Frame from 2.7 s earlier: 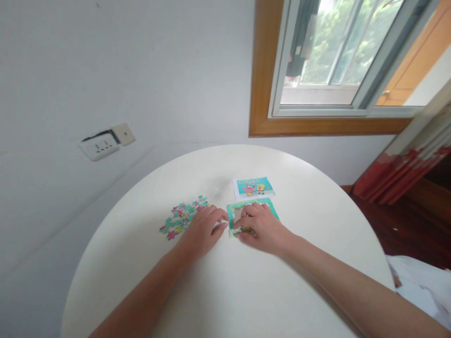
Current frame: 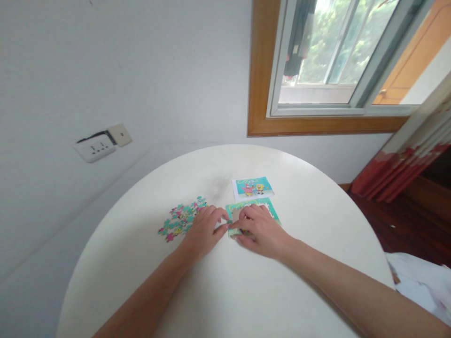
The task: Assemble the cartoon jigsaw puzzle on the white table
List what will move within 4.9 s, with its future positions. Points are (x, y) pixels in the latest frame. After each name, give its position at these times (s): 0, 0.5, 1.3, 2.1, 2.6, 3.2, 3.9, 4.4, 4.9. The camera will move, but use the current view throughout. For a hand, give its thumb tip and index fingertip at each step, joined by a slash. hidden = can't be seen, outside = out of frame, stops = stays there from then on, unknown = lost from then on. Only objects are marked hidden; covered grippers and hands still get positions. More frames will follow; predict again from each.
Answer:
left hand: (224, 225)/(227, 222) (226, 225)/(227, 222) (224, 223)/(224, 218) (231, 237)/(230, 208) (230, 236)/(228, 208) (234, 237)/(231, 207) stops
right hand: (237, 239)/(230, 231) (243, 231)/(232, 235) (252, 219)/(240, 221) (285, 225)/(271, 206) (283, 225)/(269, 209) (281, 225)/(272, 195) (278, 222)/(271, 193) (275, 220)/(269, 193) (274, 216)/(269, 193)

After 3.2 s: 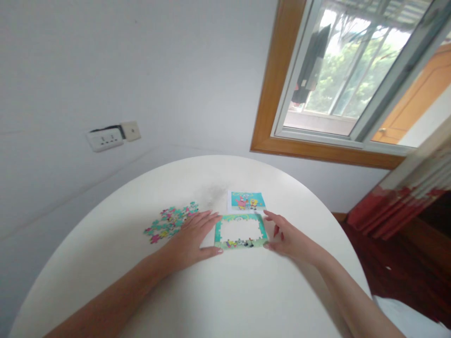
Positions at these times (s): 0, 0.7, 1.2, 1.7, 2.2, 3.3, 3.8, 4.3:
left hand: (219, 250)/(222, 219) (219, 250)/(221, 219) (220, 250)/(221, 220) (221, 252)/(223, 220) (216, 250)/(219, 218) (206, 232)/(224, 237) (199, 225)/(215, 232) (170, 213)/(178, 209)
right hand: (269, 246)/(265, 212) (267, 242)/(264, 210) (264, 239)/(262, 210) (263, 234)/(262, 210) (281, 248)/(267, 221) (266, 246)/(250, 245) (263, 248)/(248, 247) (268, 235)/(258, 238)

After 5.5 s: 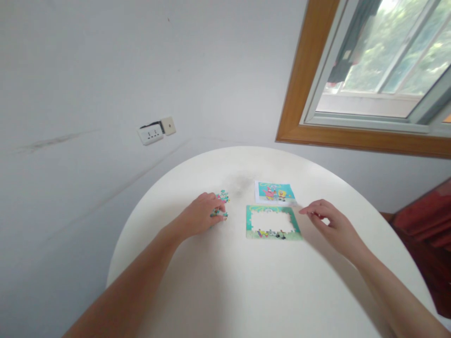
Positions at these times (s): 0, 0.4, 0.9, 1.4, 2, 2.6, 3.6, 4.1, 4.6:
left hand: (222, 217)/(223, 216) (223, 218)/(224, 219) (219, 219)/(221, 213) (223, 219)/(224, 216) (225, 219)/(226, 216) (212, 194)/(216, 192) (222, 215)/(221, 220) (241, 213)/(243, 215) (251, 228)/(263, 224)
right hand: (311, 215)/(300, 215) (310, 215)/(300, 214) (308, 215)/(298, 215) (306, 215)/(295, 217) (306, 217)/(294, 215) (228, 222)/(230, 212) (232, 219)/(227, 212) (248, 211)/(250, 218) (269, 211)/(272, 216)

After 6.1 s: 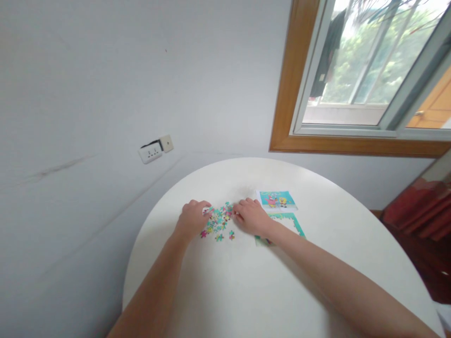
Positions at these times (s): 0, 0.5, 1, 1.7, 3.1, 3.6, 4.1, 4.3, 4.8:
left hand: (207, 211)/(209, 207) (210, 214)/(216, 210) (197, 219)/(201, 217) (199, 234)/(202, 228) (201, 212)/(209, 208) (207, 212)/(208, 208) (210, 213)/(213, 210) stops
right hand: (234, 215)/(234, 215) (239, 209)/(230, 207) (243, 208)/(232, 207) (242, 215)/(235, 214) (242, 205)/(234, 207) (218, 212)/(213, 208) (237, 203)/(232, 200) (236, 206)/(232, 203) (240, 206)/(234, 206)

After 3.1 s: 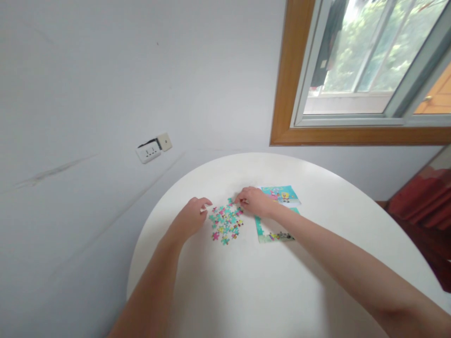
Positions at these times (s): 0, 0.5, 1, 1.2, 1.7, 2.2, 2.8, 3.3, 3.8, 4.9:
teal patterned puzzle piece: (232, 200) (233, 199) (234, 199) (235, 196) (237, 197) (237, 197) (265, 203) (266, 209) (268, 210) (275, 218)
left hand: (202, 211)/(211, 206) (209, 210)/(210, 206) (212, 211)/(215, 208) (212, 212)/(214, 210) (212, 212)/(215, 210) (213, 207)/(215, 204) (235, 205)/(239, 201) (245, 214)/(249, 210) (246, 215)/(251, 210) (258, 220)/(264, 215)
right hand: (244, 202)/(236, 204) (220, 209)/(214, 206) (238, 200)/(234, 197) (238, 203)/(234, 200) (242, 203)/(236, 203) (240, 202)/(239, 206) (268, 204)/(262, 206) (266, 214)/(264, 211) (269, 213)/(267, 211) (281, 223)/(276, 217)

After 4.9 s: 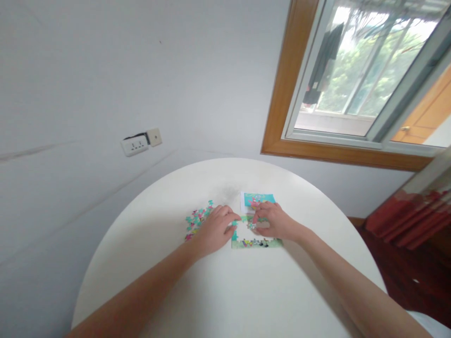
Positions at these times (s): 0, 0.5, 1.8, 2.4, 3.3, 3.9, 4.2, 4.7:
left hand: (234, 226)/(241, 222) (240, 223)/(253, 220) (240, 224)/(252, 222) stops
right hand: (256, 232)/(253, 225) (259, 230)/(257, 222) (257, 227)/(255, 222) (257, 227)/(256, 223) (260, 224)/(255, 226) (259, 225)/(254, 227) (264, 223)/(256, 224) (262, 223)/(255, 225)

